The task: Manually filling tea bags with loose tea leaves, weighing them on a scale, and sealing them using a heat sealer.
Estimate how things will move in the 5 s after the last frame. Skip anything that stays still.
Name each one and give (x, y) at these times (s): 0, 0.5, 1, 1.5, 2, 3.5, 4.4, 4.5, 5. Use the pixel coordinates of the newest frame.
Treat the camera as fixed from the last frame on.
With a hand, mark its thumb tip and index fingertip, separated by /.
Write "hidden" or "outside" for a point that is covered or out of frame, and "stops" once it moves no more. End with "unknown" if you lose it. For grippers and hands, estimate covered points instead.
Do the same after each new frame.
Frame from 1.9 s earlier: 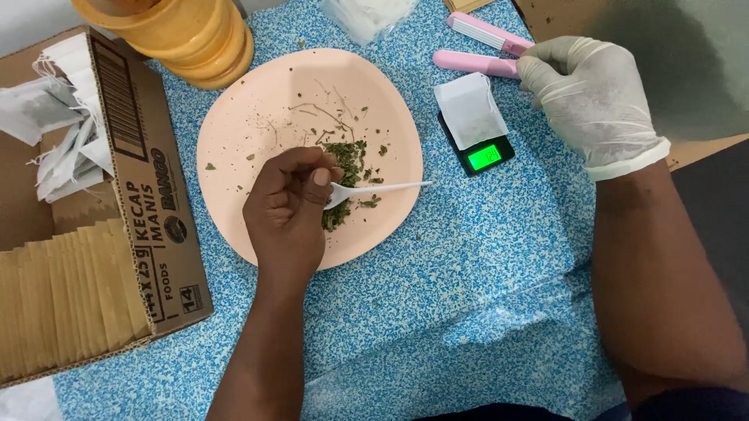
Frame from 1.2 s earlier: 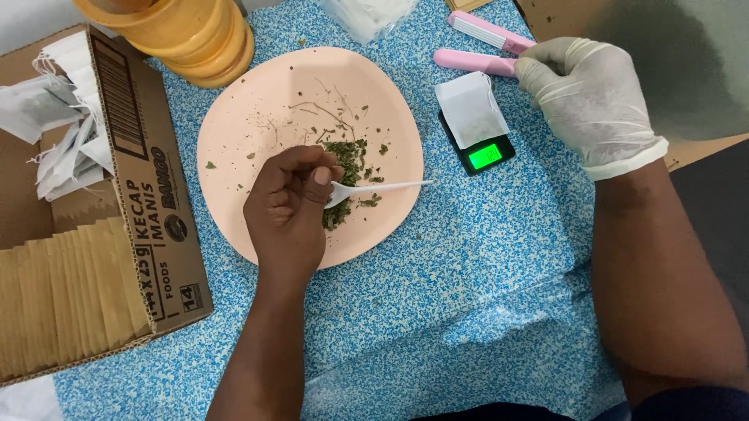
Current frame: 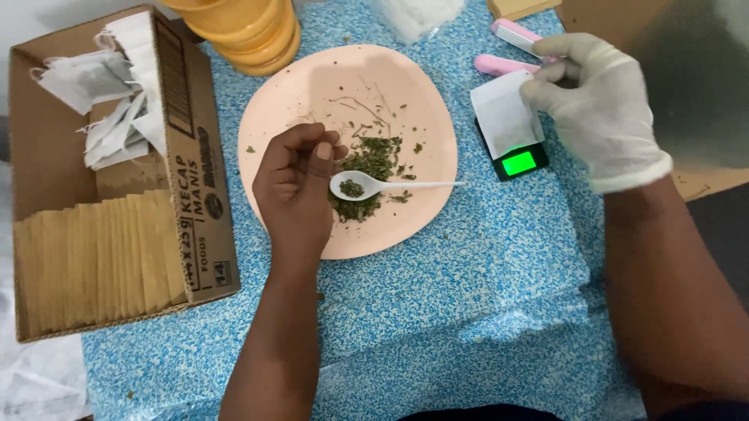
white tea bag: (507, 113) (394, 151) (333, 141) (307, 140) (302, 140) (369, 168) stops
white plastic spoon: (393, 185) (393, 185) (393, 185) (388, 183) (401, 169) (418, 128) stops
left hand: (324, 147)/(322, 131) (368, 166)/(349, 118) (315, 145)/(308, 135) (277, 138)/(283, 134) (267, 137)/(279, 132) (346, 157)/(354, 145) stops
right hand: (525, 88)/(534, 47) (423, 143)/(427, 93) (400, 155)/(384, 131) (394, 190)/(392, 179) (408, 175)/(400, 167) (423, 137)/(431, 118) stops

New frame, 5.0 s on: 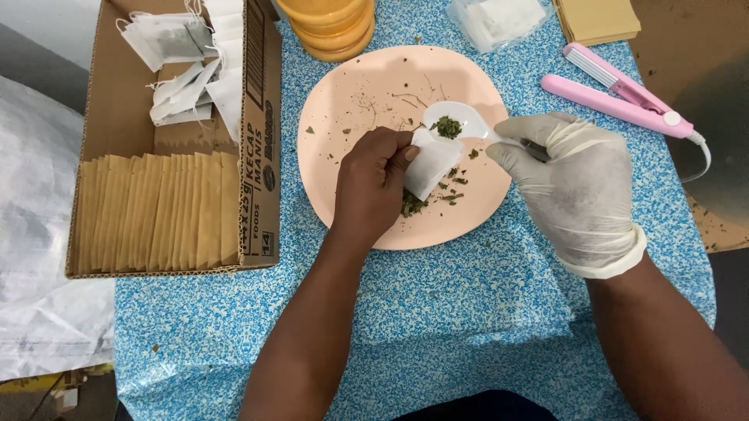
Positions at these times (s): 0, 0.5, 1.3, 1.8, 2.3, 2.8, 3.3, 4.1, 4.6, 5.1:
white tea bag: (429, 164) (429, 164) (427, 157) (401, 125) (448, 154) (417, 137) (417, 139) (416, 139) (420, 140) (453, 161)
white plastic spoon: (486, 133) (485, 134) (496, 126) (435, 186) (455, 191) stops
left hand: (408, 149)/(416, 142) (408, 150)/(417, 140) (405, 144)/(411, 137) (377, 129)/(380, 121) (436, 161)/(434, 146) (405, 142)/(401, 136) (408, 142)/(398, 144) (407, 142)/(400, 140) (410, 142)/(402, 144) (441, 162)/(435, 151)
right hand: (488, 145)/(499, 128) (488, 146)/(498, 130) (494, 142)/(494, 131) (439, 183)/(445, 167) (456, 162)/(449, 143) (601, 130)/(565, 85) (585, 149)/(562, 127) (583, 147)/(564, 122) (596, 131)/(574, 81) (473, 181)/(473, 148)

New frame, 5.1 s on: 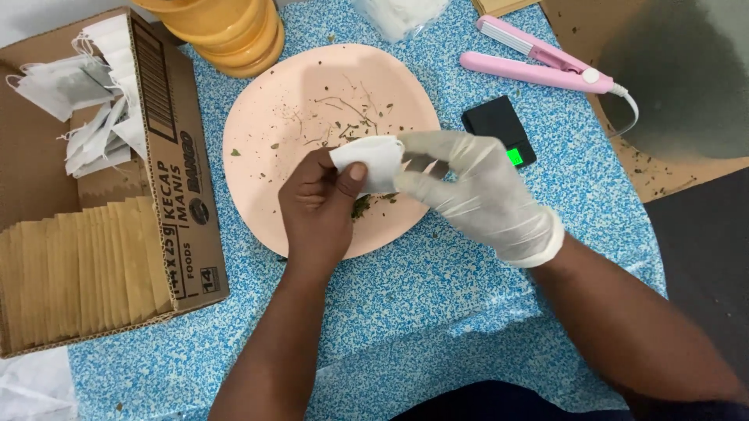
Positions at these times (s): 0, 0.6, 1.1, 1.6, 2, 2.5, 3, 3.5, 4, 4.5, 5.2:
white tea bag: (371, 164) (529, 64) (433, 141) (374, 159) (377, 159) (377, 160) (385, 163) (421, 145) (499, 111) (496, 114) (500, 117)
left hand: (359, 167)/(355, 156) (352, 166)/(346, 150) (392, 193)/(378, 152) (360, 174)/(351, 158) (361, 173)/(354, 164) (363, 174)/(355, 163) (369, 179)/(360, 167) (377, 179)/(370, 162) (368, 174)/(362, 158) stops
right hand: (392, 182)/(387, 147) (541, 70)/(539, 50) (453, 147)/(439, 124) (536, 131)/(531, 112) (530, 150)/(525, 128) (527, 148)/(526, 134) (441, 164)/(426, 123) (440, 160)/(431, 116) (512, 118)/(506, 73) (513, 121)/(510, 76) (542, 64)/(554, 48)

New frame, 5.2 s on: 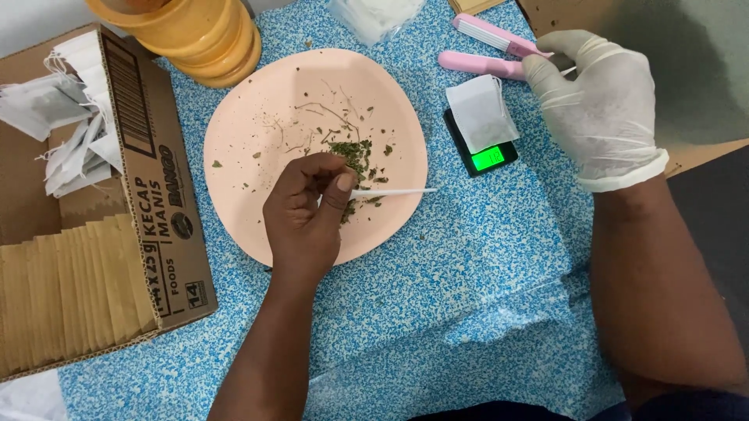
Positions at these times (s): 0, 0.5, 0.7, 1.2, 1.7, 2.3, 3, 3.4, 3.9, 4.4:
white tea bag: (481, 113) (481, 113) (481, 113) (481, 113) (481, 113) (481, 113) (481, 114) (481, 114) (479, 116) (358, 156)
left hand: (348, 179)/(340, 162) (348, 178)/(341, 162) (348, 179)/(340, 162) (349, 178)/(341, 162) (348, 179)/(341, 163) (348, 179)/(343, 162) (349, 180)/(343, 163) (350, 179)/(344, 162) (350, 180)/(344, 163) (356, 184)/(326, 130)
right hand: (518, 58)/(530, 42) (531, 53)/(532, 40) (529, 55)/(531, 41) (526, 55)/(528, 42) (524, 56)/(529, 41) (522, 60)/(527, 44) (497, 88)/(503, 57) (490, 95)/(496, 63) (491, 99)/(490, 56) (386, 153)/(388, 101)

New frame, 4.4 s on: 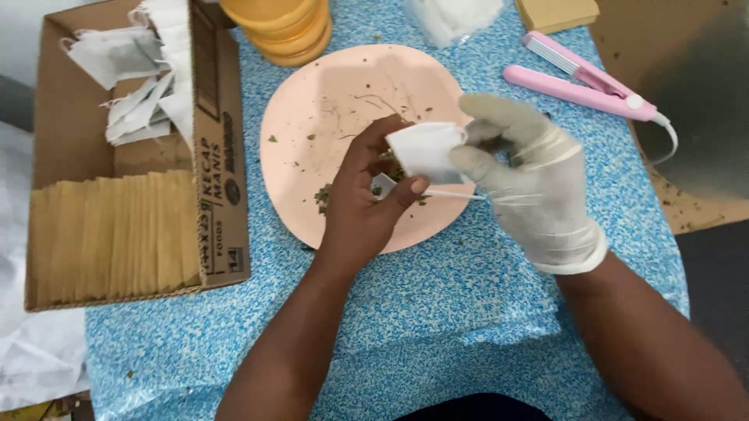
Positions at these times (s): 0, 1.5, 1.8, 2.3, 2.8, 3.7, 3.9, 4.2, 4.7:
white tea bag: (428, 152) (351, 135) (382, 148) (389, 162) (392, 157) (414, 149) (416, 149) (413, 146) (409, 143)
white plastic spoon: (429, 193) (449, 126) (444, 119) (438, 138) (441, 153) (456, 153) stops
left hand: (423, 179)/(401, 123) (339, 140)/(329, 120) (364, 150)/(359, 128) (373, 157)/(376, 132) (390, 162)/(372, 116) (384, 163)/(376, 134) (383, 161)/(379, 136) (381, 160)/(375, 132) (378, 157)/(370, 131)
right hand: (455, 154)/(467, 104) (463, 132)/(475, 125) (459, 126)/(472, 117) (462, 142)/(475, 129) (452, 158)/(457, 145) (460, 153)/(468, 139) (462, 159)/(467, 141) (460, 157)/(466, 138) (466, 157)/(473, 136)

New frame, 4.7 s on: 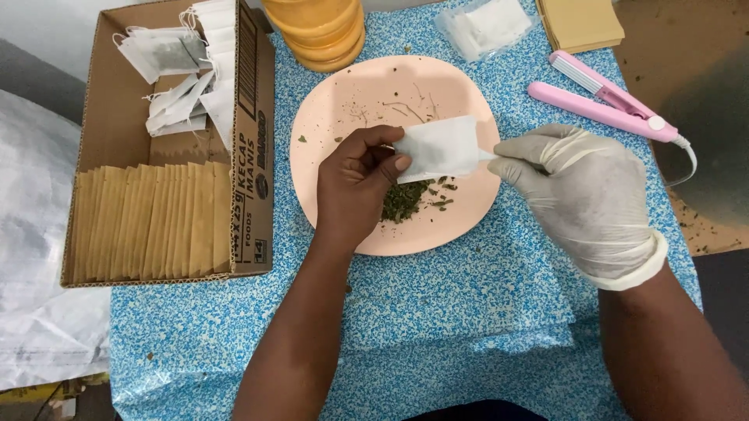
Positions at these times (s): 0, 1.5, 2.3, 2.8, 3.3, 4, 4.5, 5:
white tea bag: (435, 149) (434, 149) (431, 152) (420, 135) (381, 105) (429, 143) (428, 161) (418, 153)
white plastic spoon: (485, 156) (491, 155) (489, 160) (514, 139) (465, 169) (448, 193) stops
left hand: (404, 161)/(398, 135) (403, 160)/(398, 132) (401, 158)/(394, 132) (388, 151)/(375, 124) (377, 143)/(354, 108) (433, 177)/(424, 159) (425, 170)/(424, 156) (417, 162)/(412, 140)
right hand: (490, 165)/(498, 145) (500, 166)/(503, 150) (496, 172)/(494, 153) (524, 151)/(520, 133) (472, 173)/(471, 163) (448, 183)/(454, 145) (469, 179)/(461, 151) (573, 148)/(563, 120)

